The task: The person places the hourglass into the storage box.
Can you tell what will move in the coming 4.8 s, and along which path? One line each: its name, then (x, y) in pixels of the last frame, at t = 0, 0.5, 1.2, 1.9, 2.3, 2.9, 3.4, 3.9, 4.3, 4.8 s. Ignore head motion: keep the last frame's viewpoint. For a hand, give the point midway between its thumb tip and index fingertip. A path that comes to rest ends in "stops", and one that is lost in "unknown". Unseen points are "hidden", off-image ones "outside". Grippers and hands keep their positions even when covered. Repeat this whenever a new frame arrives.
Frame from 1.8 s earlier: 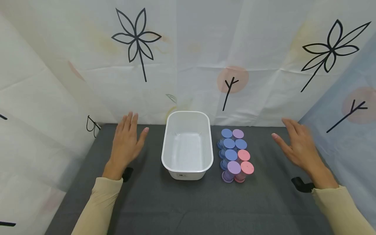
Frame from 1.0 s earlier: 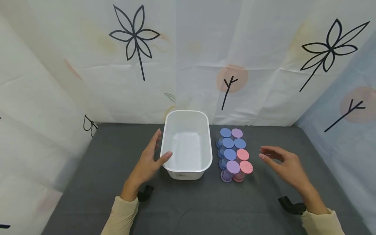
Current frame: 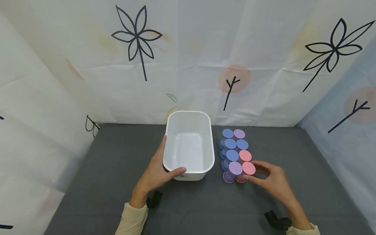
pink hourglass: (245, 172) (252, 173) (259, 152) (208, 126) (191, 121) (180, 126) (181, 127) (181, 129) stops
right hand: (247, 170) (255, 171) (265, 150) (210, 120) (191, 114) (178, 119) (178, 122) (178, 125) stops

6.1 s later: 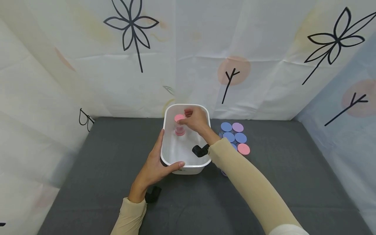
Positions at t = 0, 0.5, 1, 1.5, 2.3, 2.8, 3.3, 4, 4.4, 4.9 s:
purple hourglass: (224, 173) (224, 173) (224, 173) (224, 173) (224, 173) (224, 173) (231, 165) (231, 166) (235, 164) (233, 152)
right hand: (180, 117) (180, 113) (186, 113) (207, 125) (240, 149) (239, 160) (233, 163) (232, 164) (236, 162) (237, 147)

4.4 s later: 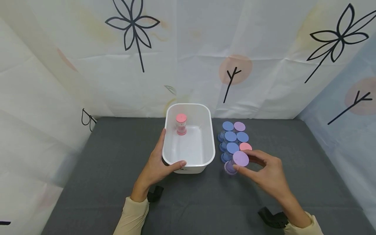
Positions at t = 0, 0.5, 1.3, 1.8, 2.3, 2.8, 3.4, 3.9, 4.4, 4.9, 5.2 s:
purple hourglass: (236, 163) (236, 149) (199, 112) (192, 109) (193, 113) (193, 117) (192, 121) (192, 123) stops
right hand: (238, 161) (239, 146) (199, 104) (191, 101) (191, 106) (190, 112) (190, 119) stops

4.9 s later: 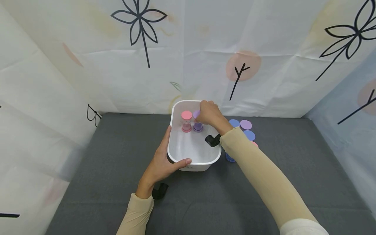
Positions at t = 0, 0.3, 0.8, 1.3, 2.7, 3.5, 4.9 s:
pink hourglass: (256, 144) (256, 144) (256, 144) (256, 144) (256, 144) (256, 144) (259, 152)
right hand: (197, 117) (198, 117) (198, 114) (199, 111) (247, 129) (257, 144) (257, 147)

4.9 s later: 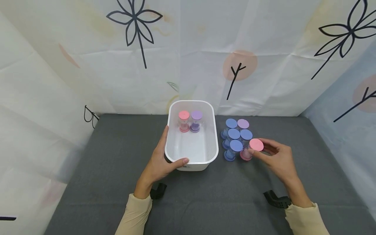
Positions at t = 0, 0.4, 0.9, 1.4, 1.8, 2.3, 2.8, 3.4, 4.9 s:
pink hourglass: (251, 149) (257, 144) (252, 136) (230, 124) (204, 117) (189, 114) (186, 116) (184, 122) (185, 132)
right hand: (253, 146) (261, 141) (256, 132) (232, 118) (203, 111) (186, 106) (182, 110) (180, 117) (180, 126)

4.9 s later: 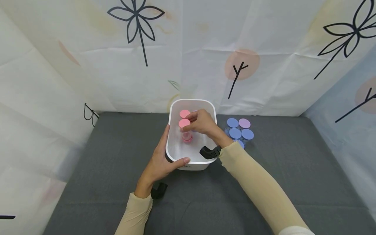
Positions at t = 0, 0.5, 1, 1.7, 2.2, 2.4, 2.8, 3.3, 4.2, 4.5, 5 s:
right hand: (181, 126) (181, 126) (181, 126) (182, 127) (182, 128) (182, 128) (182, 128) (182, 127) (184, 121) (191, 115) (211, 116)

